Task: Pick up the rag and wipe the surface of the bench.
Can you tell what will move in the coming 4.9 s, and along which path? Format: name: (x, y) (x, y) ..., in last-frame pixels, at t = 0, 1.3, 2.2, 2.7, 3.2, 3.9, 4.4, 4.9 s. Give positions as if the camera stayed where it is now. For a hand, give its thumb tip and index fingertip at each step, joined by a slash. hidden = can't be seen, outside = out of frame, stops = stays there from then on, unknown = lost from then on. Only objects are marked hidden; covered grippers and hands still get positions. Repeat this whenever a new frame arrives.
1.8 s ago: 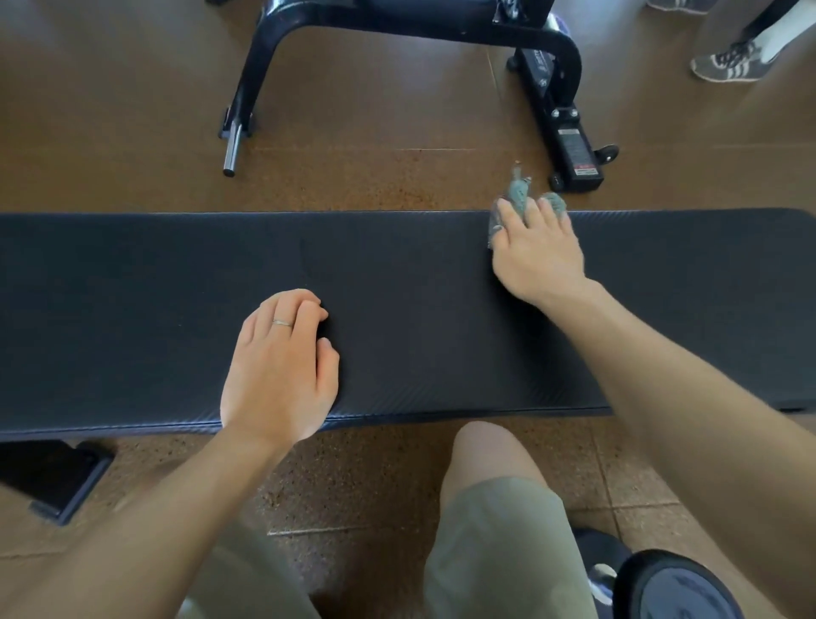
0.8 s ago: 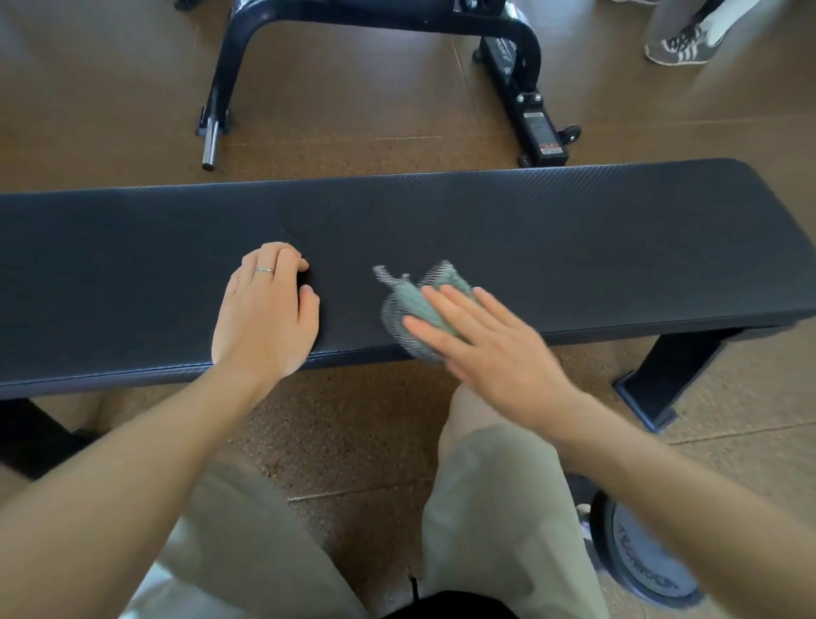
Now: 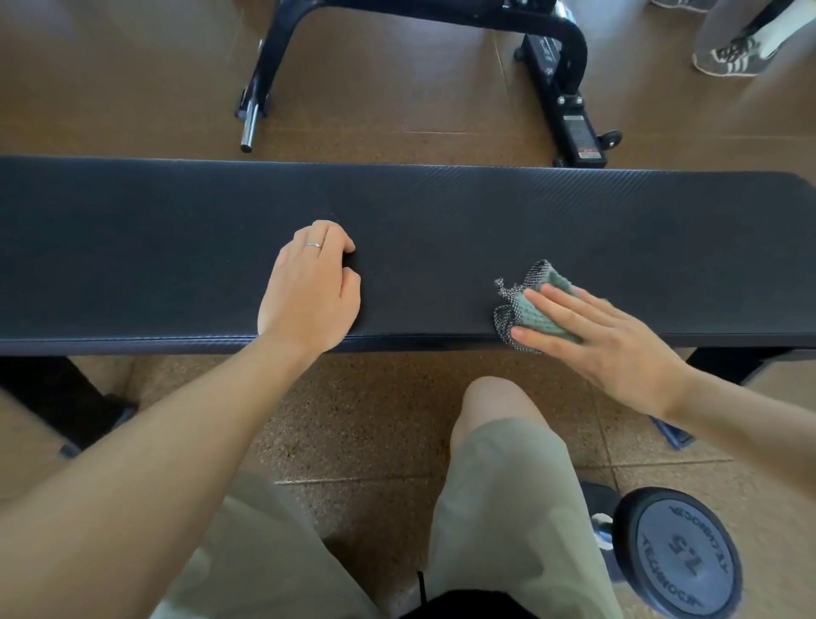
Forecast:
green-gray mesh rag: (535, 306) (419, 304) (348, 231) (295, 178) (283, 190) (317, 158) (411, 169) (421, 246)
left hand: (339, 265)/(345, 253) (247, 266)/(257, 251) (259, 257)/(255, 216) (265, 254)/(258, 216) (264, 259)/(255, 220) (261, 265)/(254, 223) stops
right hand: (578, 358)/(516, 314) (442, 345)/(404, 315) (350, 273)/(328, 242) (291, 199)/(278, 172) (283, 212)/(272, 185) (284, 166)/(289, 156) (379, 187)/(391, 169) (385, 281)/(397, 247)

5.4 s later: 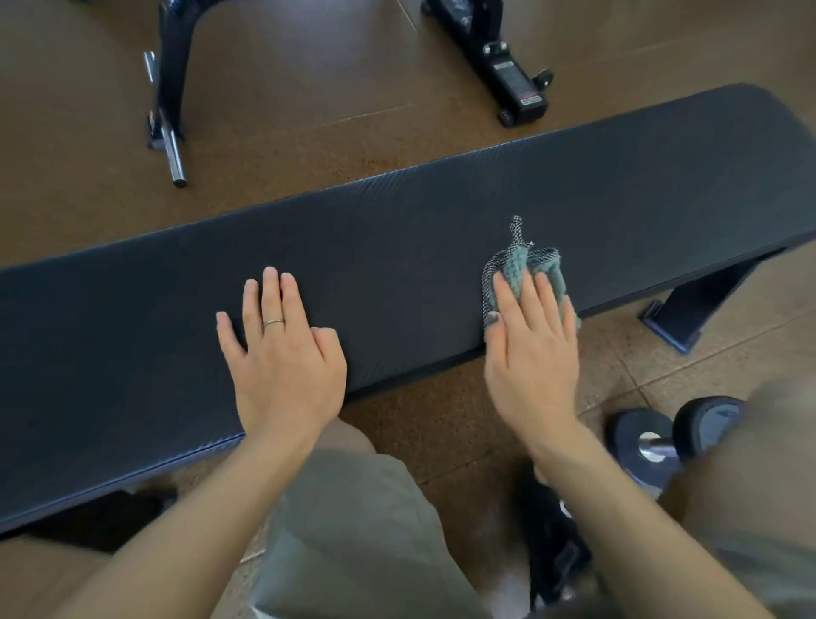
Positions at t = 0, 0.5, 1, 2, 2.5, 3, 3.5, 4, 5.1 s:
green-gray mesh rag: (523, 278) (515, 200) (366, 210) (378, 236) (485, 263) (385, 338) (264, 368) (285, 351) (160, 266)
left hand: (309, 326)/(279, 278) (308, 323)/(280, 278) (307, 322)/(276, 277) (306, 321)/(278, 279) (307, 323)/(280, 274) (226, 342)/(225, 317) (206, 354)/(220, 319) (177, 356)/(172, 322) (170, 363)/(164, 326)
right hand: (502, 313)/(504, 274) (508, 225)/(499, 195) (380, 228)/(347, 202) (387, 280)/(355, 245) (466, 298)/(470, 254) (407, 377)/(378, 343) (299, 412)/(259, 381) (295, 411)/(269, 359) (175, 295)/(142, 265)

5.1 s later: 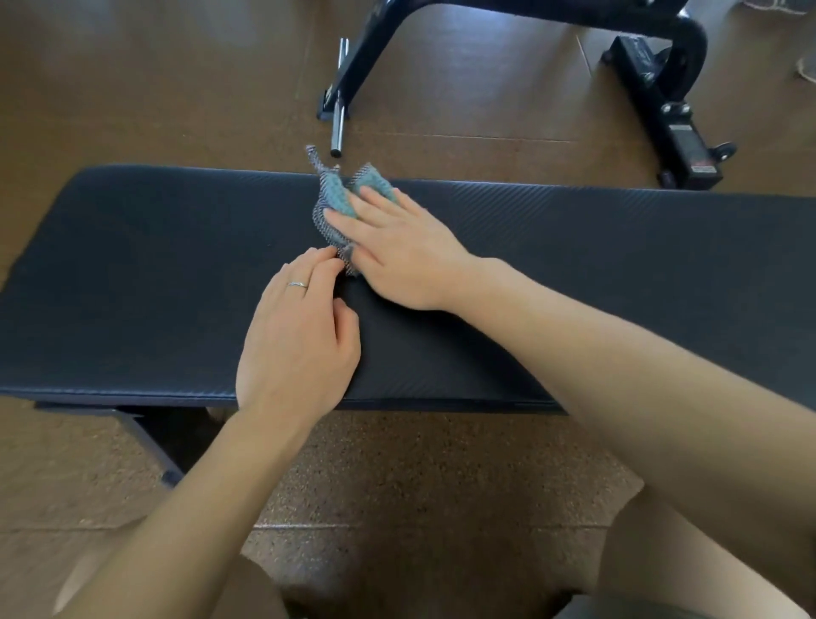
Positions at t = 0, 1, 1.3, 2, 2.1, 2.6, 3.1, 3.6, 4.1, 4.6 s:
green-gray mesh rag: (349, 207) (431, 182) (499, 179) (364, 303) (342, 334) (278, 325) (341, 349) (443, 346) (431, 207) (415, 199)
left hand: (333, 300)/(334, 265) (329, 301)/(333, 271) (326, 301)/(332, 271) (268, 296)/(268, 269) (232, 290)/(228, 261) (218, 292)/(225, 257) (217, 294)/(226, 255) stops
right hand: (354, 239)/(332, 201) (447, 204)/(431, 175) (486, 215)/(479, 179) (352, 353)/(347, 296) (317, 404)/(314, 339) (246, 387)/(249, 327) (346, 410)/(321, 354) (449, 403)/(429, 343) (422, 231)/(421, 196) (402, 221)/(401, 190)

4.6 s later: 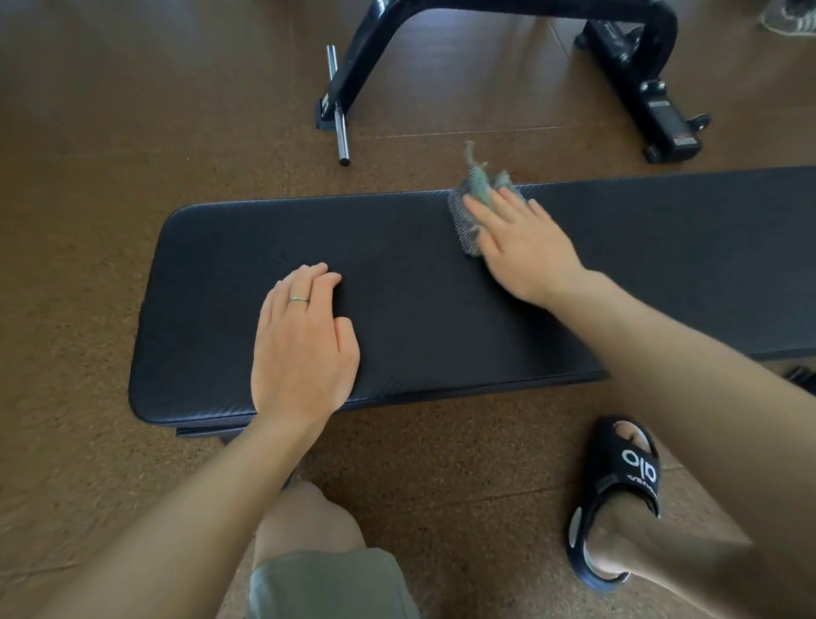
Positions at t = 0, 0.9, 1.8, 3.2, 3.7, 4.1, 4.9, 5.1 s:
green-gray mesh rag: (482, 207) (461, 198) (374, 296) (402, 352) (282, 362) (327, 345) (224, 221) (247, 215)
left hand: (330, 313)/(330, 279) (330, 321)/(332, 297) (319, 316)/(319, 289) (208, 318)/(171, 280) (203, 326)/(168, 276) (196, 317)/(169, 276) (194, 319)/(175, 279) (197, 323)/(175, 280)
right hand: (476, 228)/(464, 199) (470, 188)/(470, 189) (384, 345)/(353, 306) (437, 401)/(390, 364) (315, 408)/(266, 369) (345, 392)/(307, 351) (233, 249)/(202, 221) (267, 239)/(236, 216)

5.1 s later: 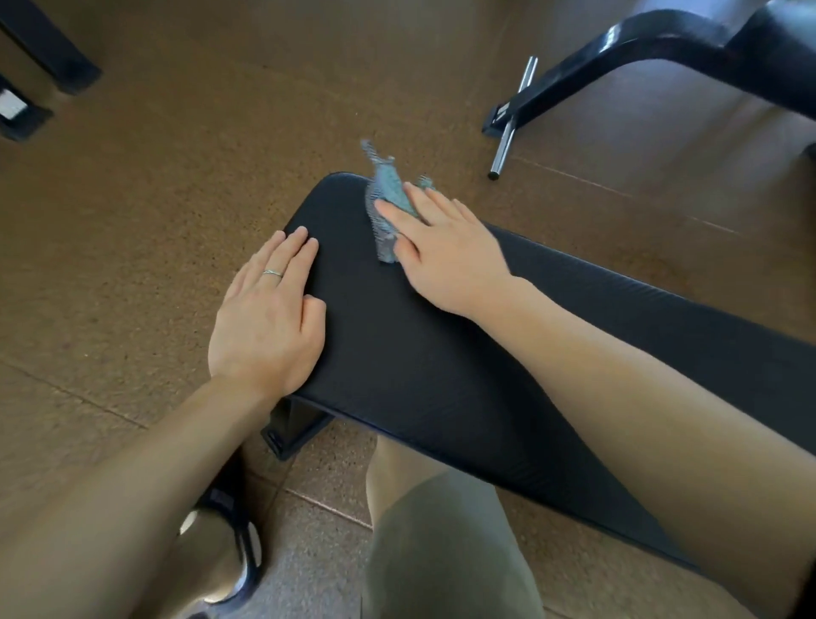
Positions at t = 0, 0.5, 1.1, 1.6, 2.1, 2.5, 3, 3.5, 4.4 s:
green-gray mesh rag: (395, 207) (375, 181) (396, 196) (340, 288) (302, 331) (244, 319) (238, 325) (252, 343) (278, 349)
left hand: (307, 291)/(306, 239) (315, 292)/(306, 241) (315, 293)/(308, 244) (249, 280)/(278, 273) (244, 278)/(286, 280) (206, 276)/(270, 285) (195, 273)/(262, 279) (186, 293)/(256, 290) (189, 305)/(248, 303)
right hand: (402, 238)/(384, 202) (371, 197)/(372, 161) (395, 201)/(403, 187) (355, 335)/(330, 294) (318, 398)/(286, 349) (274, 379)/(234, 336) (267, 381)/(223, 352) (271, 400)/(239, 366) (289, 409)/(261, 357)

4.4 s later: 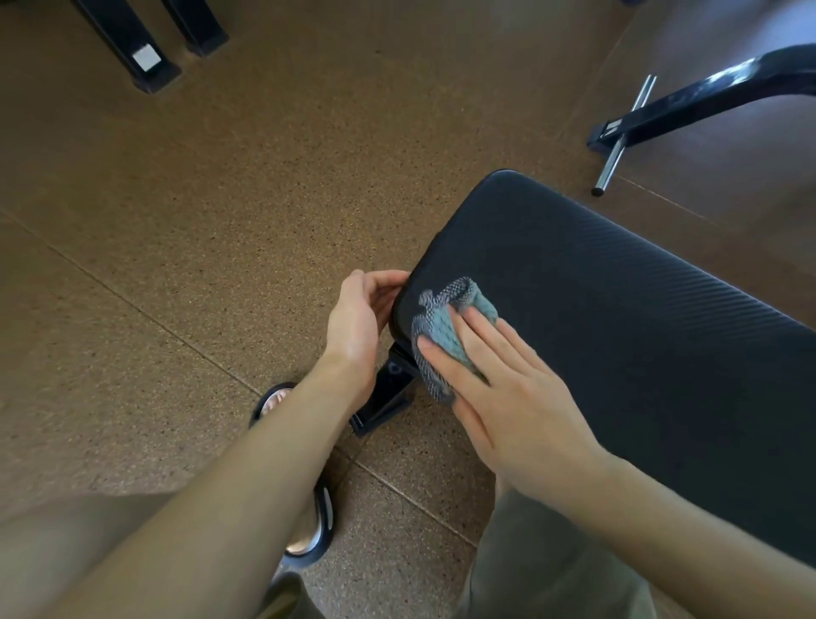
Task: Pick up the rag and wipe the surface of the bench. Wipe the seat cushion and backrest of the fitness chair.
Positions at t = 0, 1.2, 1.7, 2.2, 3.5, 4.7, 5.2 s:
green-gray mesh rag: (450, 332) (431, 336) (381, 295) (481, 134) hidden outside outside
left hand: (358, 275)/(409, 282) (353, 267)/(406, 284) (346, 228)/(399, 262) (468, 73)/(469, 34) unknown
right hand: (456, 391)/(429, 337) (472, 392)/(428, 364) (393, 334)/(383, 314) (521, 55)/(453, 101) unknown

